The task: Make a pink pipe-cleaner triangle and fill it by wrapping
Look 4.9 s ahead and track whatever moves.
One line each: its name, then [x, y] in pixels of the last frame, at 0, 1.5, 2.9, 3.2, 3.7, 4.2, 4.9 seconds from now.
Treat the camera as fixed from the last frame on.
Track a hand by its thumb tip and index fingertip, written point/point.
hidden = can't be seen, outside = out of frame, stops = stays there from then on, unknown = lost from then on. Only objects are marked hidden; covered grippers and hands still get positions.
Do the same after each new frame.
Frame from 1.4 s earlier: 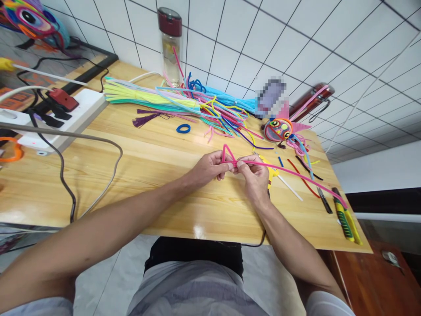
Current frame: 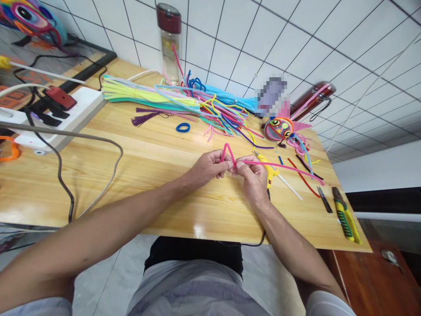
long pink pipe cleaner: [284, 167] [291, 169] [286, 167] [288, 168] [286, 167] [324, 168] [353, 184]
right hand: [236, 162]/[237, 163] [237, 161]/[239, 163] [238, 162]/[240, 164] [238, 162]/[240, 163] [238, 162]/[240, 164] [266, 158]/[268, 160] [286, 187]/[287, 190]

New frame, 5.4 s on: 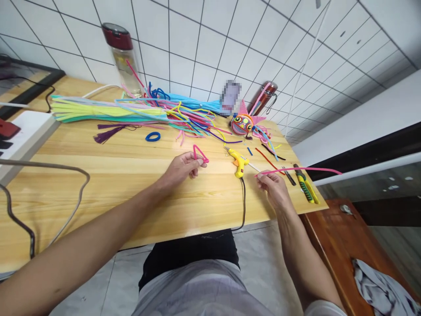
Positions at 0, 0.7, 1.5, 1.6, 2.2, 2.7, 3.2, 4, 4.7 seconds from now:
pink pipe-cleaner triangle: [199, 155] [196, 153] stops
long pink pipe cleaner: [298, 169] [274, 174] stops
yellow hot glue gun: [238, 161] [238, 158] [222, 147] [221, 146] [217, 150] [217, 151] [217, 151] [218, 151] [226, 148]
left hand: [206, 161]/[203, 162] [205, 158]/[200, 157] [197, 155]/[195, 155] [197, 155]/[195, 155] [197, 157]/[196, 157] stops
right hand: [256, 175]/[257, 178] [235, 162]/[244, 171] [228, 157]/[225, 156] [227, 158]/[225, 157] [224, 161]/[224, 163] [224, 161]/[225, 163] [223, 161]/[225, 163] [224, 161]/[224, 161] [226, 153]/[229, 166]

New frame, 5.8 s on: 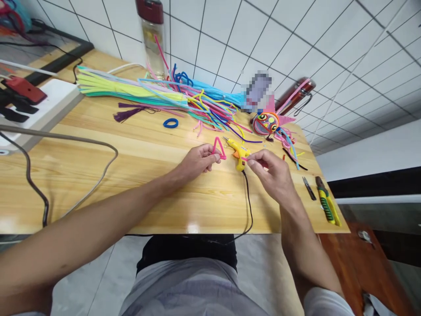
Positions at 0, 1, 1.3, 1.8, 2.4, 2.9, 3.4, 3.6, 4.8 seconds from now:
pink pipe-cleaner triangle: [219, 150] [220, 151] [221, 152] [221, 152] [219, 154] [218, 152] [212, 145] [216, 148] [219, 150]
long pink pipe cleaner: [264, 160] [260, 166] [260, 166] [260, 166] [258, 165] [242, 159] [242, 149] [245, 148] [256, 151]
right hand: [248, 161]/[248, 165] [228, 158]/[227, 162] [228, 159]/[228, 163] [229, 160]/[227, 164] [227, 161]/[226, 164] [229, 158]/[228, 157] [222, 159]/[223, 165] [226, 155]/[227, 160] [225, 157]/[227, 159]

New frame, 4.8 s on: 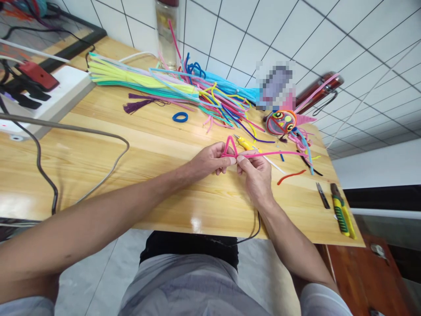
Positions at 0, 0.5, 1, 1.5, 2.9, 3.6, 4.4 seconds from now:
long pink pipe cleaner: [274, 153] [280, 152] [277, 152] [275, 154] [282, 156] [279, 154] [280, 153]

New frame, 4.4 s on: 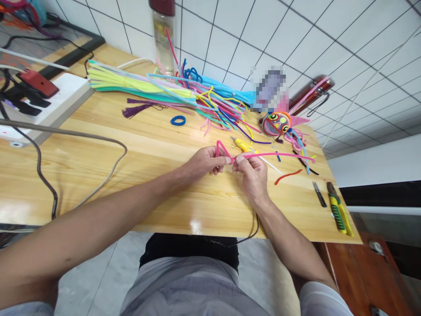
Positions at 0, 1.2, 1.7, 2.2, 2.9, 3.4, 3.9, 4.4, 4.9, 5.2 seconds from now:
long pink pipe cleaner: [275, 154] [245, 144] [250, 146] [249, 144] [239, 138] [233, 137] [234, 137] [231, 138] [230, 137] [233, 138]
right hand: [235, 157]/[236, 161] [236, 158]/[236, 167] [243, 155]/[242, 165] [242, 161]/[242, 160] [238, 165]/[235, 162] [237, 163]/[235, 162] [238, 162]/[235, 160] [239, 164]/[237, 165] [243, 162]/[244, 158] [238, 163]/[239, 160]

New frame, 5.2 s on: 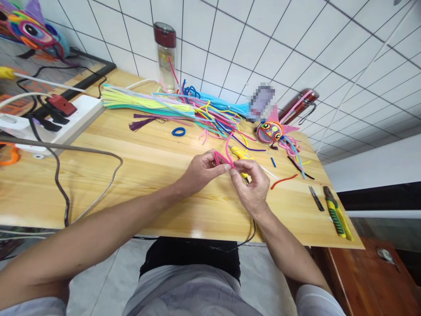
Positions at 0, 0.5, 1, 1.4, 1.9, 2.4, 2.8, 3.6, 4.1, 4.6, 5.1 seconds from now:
pink pipe-cleaner triangle: [221, 160] [223, 163] [227, 161] [229, 164] [230, 166] [231, 165] [231, 166] [232, 161] [230, 158] stops
long pink pipe cleaner: [227, 147] [230, 147] [233, 146] [231, 148] [226, 149] [225, 149] [225, 149] [218, 147] stops
left hand: [232, 166]/[226, 167] [230, 171]/[230, 170] [233, 169]/[231, 169] [232, 170]/[227, 173] [232, 171]/[228, 174] [234, 172]/[232, 173] [236, 172]/[234, 173] [236, 170]/[236, 171] [235, 167]/[235, 167] [234, 169]/[234, 167] [233, 165]/[228, 165]
right hand: [232, 169]/[233, 166] [235, 169]/[233, 171] [238, 169]/[238, 167] [238, 170]/[238, 169] [239, 170]/[237, 171] [240, 171]/[238, 172] [240, 172]/[238, 173] [241, 165]/[240, 166] [238, 166]/[240, 161] [238, 164]/[240, 161] [247, 161]/[244, 158]

